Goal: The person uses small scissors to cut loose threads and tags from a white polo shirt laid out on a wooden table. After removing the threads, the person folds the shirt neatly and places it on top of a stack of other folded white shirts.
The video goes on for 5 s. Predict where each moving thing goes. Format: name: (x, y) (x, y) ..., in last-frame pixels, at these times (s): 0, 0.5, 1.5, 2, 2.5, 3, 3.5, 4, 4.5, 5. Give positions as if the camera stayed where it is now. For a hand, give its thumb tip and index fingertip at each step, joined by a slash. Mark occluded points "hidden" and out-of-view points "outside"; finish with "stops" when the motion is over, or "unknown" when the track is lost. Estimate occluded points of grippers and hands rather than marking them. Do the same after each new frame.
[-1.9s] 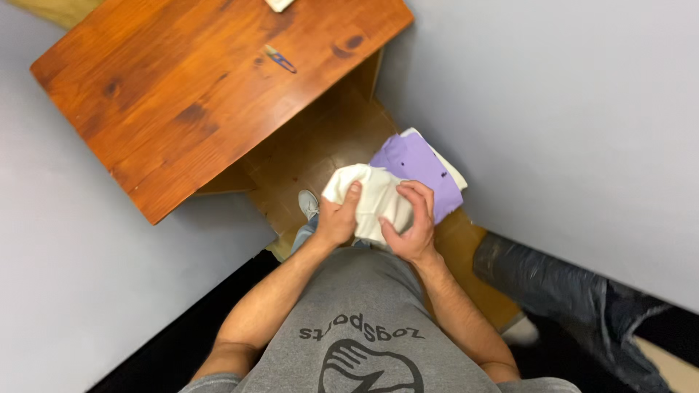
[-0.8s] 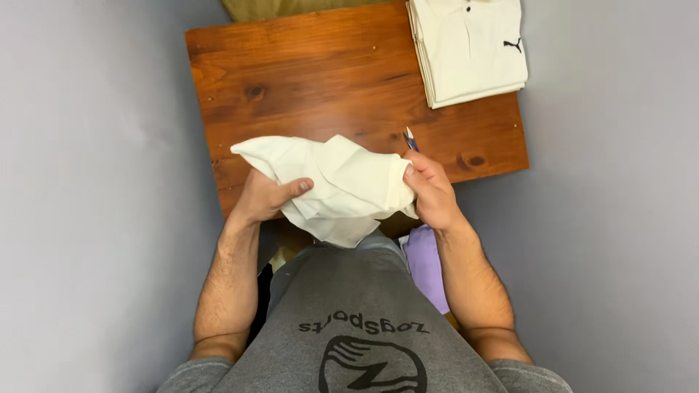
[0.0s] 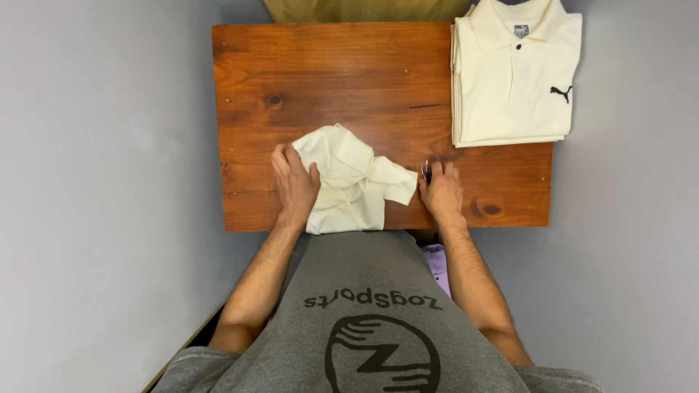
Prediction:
white polo shirt: (347, 183) (346, 179) (349, 202) (349, 205) (349, 205) (347, 206) (347, 206) (348, 206) (349, 205) (350, 185)
small blue thread scissors: (426, 172) (440, 172) (383, 170) (382, 174) (377, 168) (371, 170) (371, 171) (378, 171) (387, 177) (408, 178)
left hand: (313, 170)/(292, 147) (321, 145)/(327, 125) (357, 171)/(359, 168) (360, 175)/(364, 174) (358, 174)/(362, 175) (359, 173)/(363, 176) (361, 172)/(365, 175) (361, 171)/(365, 174) (361, 176)/(365, 172) (300, 141)/(300, 130)
right hand: (421, 185)/(433, 170) (436, 181)/(438, 178) (357, 170)/(357, 162) (357, 177)/(358, 165) (384, 173)/(370, 164) (371, 178)/(368, 169) (371, 178)/(368, 173) (379, 177)/(373, 171) (360, 173)/(363, 166) (435, 205)/(440, 206)

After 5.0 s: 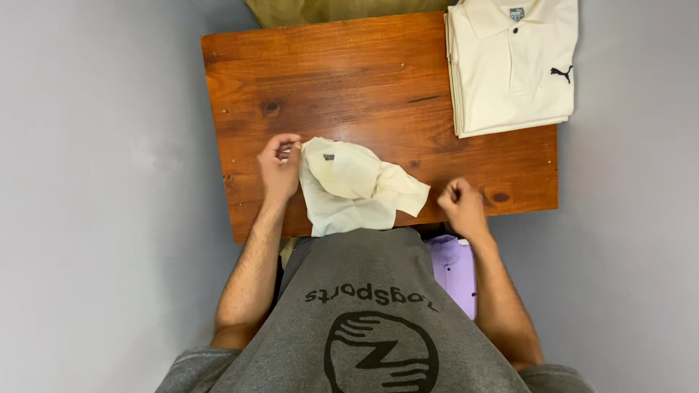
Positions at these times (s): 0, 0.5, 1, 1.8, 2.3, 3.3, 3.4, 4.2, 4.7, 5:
white polo shirt: (354, 186) (354, 186) (363, 180) (375, 176) (341, 124) (349, 122) (347, 117) (350, 103) (348, 103) (342, 105)
small blue thread scissors: (413, 173) (434, 171) (453, 169) (491, 156) (494, 108) (467, 135) (494, 118) (383, 182) (379, 135) (377, 142)
left hand: (300, 143)/(299, 133) (312, 185)/(295, 162) (298, 149)/(301, 155) (288, 146)/(296, 141) (215, 128)/(204, 125) (270, 152)/(278, 146) (242, 142)/(250, 133) (374, 149)/(351, 147) (357, 140)/(355, 131) (329, 152)/(336, 151)
right hand: (442, 198)/(447, 199) (421, 220)/(430, 200) (435, 165)/(435, 160) (459, 157)/(460, 156) (474, 101)/(476, 87) (450, 125)/(453, 127) (473, 106)/(476, 107) (375, 191)/(373, 181) (354, 136)/(356, 131) (355, 148)/(358, 149)

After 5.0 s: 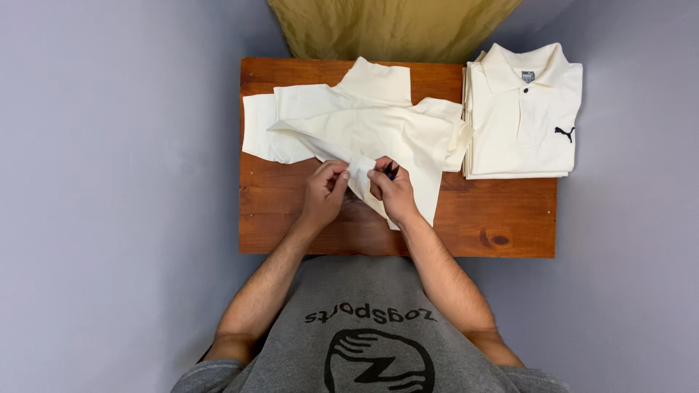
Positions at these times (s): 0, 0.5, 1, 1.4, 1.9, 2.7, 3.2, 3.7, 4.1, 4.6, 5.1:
small blue thread scissors: (392, 171) (400, 189) (406, 196) (391, 193) (389, 199) (403, 195) (399, 199) (400, 201) (399, 201) (400, 204) (406, 201)
left hand: (347, 175)/(354, 175) (359, 186)/(354, 185) (366, 198)/(365, 197) (371, 206)/(373, 207) (373, 214)/(376, 212) (369, 190)/(368, 189) (369, 195)/(380, 191) (372, 195)/(380, 193) (372, 196)/(381, 193) (383, 217)/(383, 214) (382, 215)/(382, 212)
right hand: (371, 175)/(374, 176) (386, 190)/(386, 188) (402, 210)/(402, 186) (392, 201)/(392, 193) (391, 205)/(390, 199) (400, 203)/(401, 195) (398, 205)/(397, 198) (399, 206)/(399, 201) (398, 205)/(399, 201) (399, 208)/(400, 201) (400, 205)/(403, 194)

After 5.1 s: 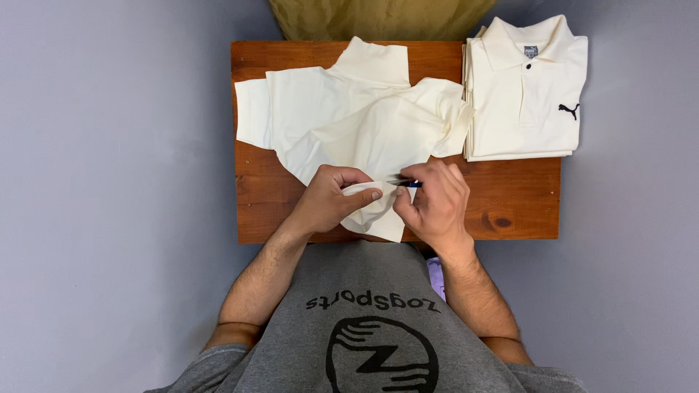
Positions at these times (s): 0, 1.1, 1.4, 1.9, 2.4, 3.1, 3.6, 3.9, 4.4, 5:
small blue thread scissors: (405, 182) (412, 186) (410, 190) (410, 198) (404, 191) (393, 198) (394, 198) (400, 197) (422, 200) (409, 188)
right hand: (399, 186)/(402, 175) (386, 188)/(395, 183) (382, 196)/(393, 193) (387, 200)/(388, 199) (407, 208)/(401, 185) (394, 208)/(389, 195) (394, 208)/(390, 193) (399, 209)/(396, 191) (387, 200)/(394, 194) (417, 199)/(405, 181)

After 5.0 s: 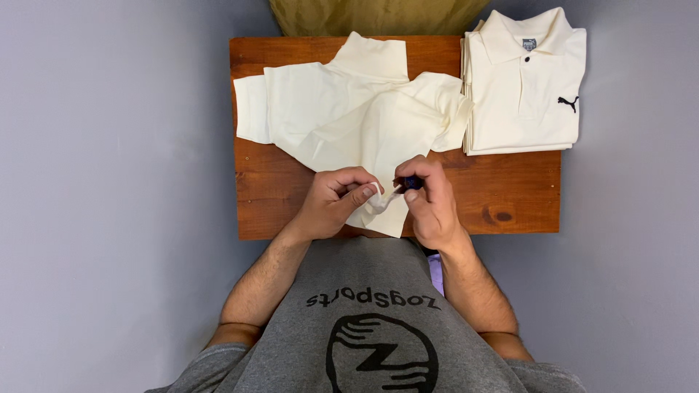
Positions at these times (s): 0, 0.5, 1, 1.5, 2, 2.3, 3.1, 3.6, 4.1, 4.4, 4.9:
small blue thread scissors: (407, 183) (393, 192) (411, 193) (413, 191) (421, 180) (402, 215) (396, 189) (427, 183) (394, 172) (400, 171) (413, 164)
left hand: (376, 186)/(384, 192) (378, 193)/(382, 204) (384, 200)/(384, 199) (374, 188)/(369, 188) (355, 187)/(361, 209) (361, 188)/(377, 193) (360, 174)/(359, 176) (303, 144)/(310, 151) (352, 168)/(334, 143) (343, 162)/(335, 165) (360, 171)/(357, 162)
right hand: (416, 194)/(403, 176) (390, 201)/(384, 188) (379, 209)/(382, 193) (375, 212)/(383, 171) (386, 188)/(393, 176) (392, 189)/(388, 190) (392, 177)/(391, 176) (399, 189)/(411, 162) (363, 171)/(369, 162) (366, 173)/(372, 168) (387, 161)/(394, 163)

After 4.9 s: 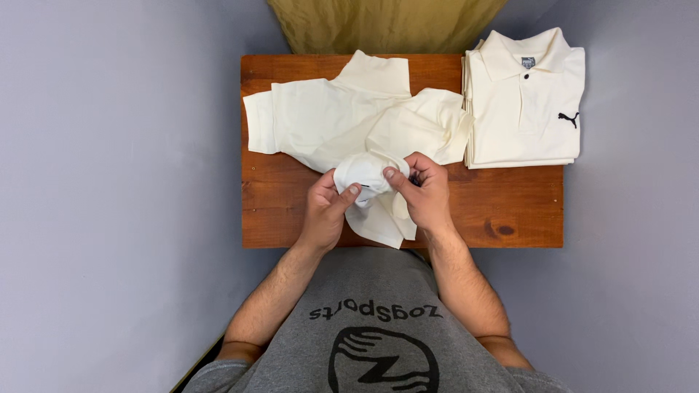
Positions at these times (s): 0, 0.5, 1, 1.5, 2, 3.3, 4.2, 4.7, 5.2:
small blue thread scissors: (415, 178) (402, 187) (387, 189) (388, 190) (386, 191) (391, 198) (410, 191) (408, 163) hidden
left hand: (363, 185)/(360, 176) (362, 185)/(361, 174) (364, 186)/(367, 177) (364, 183)/(369, 177) (367, 187)/(369, 179) (349, 178)/(358, 168) (348, 175)/(357, 165) (361, 177)/(355, 170) (295, 167)/(274, 162)
right hand: (390, 175)/(397, 177) (402, 203)/(398, 174) (390, 199)/(388, 185) (396, 196)/(392, 186) (392, 198)/(389, 187) (394, 206)/(393, 193) (385, 207)/(403, 178) (385, 160)/(391, 161) (413, 227)/(428, 222)

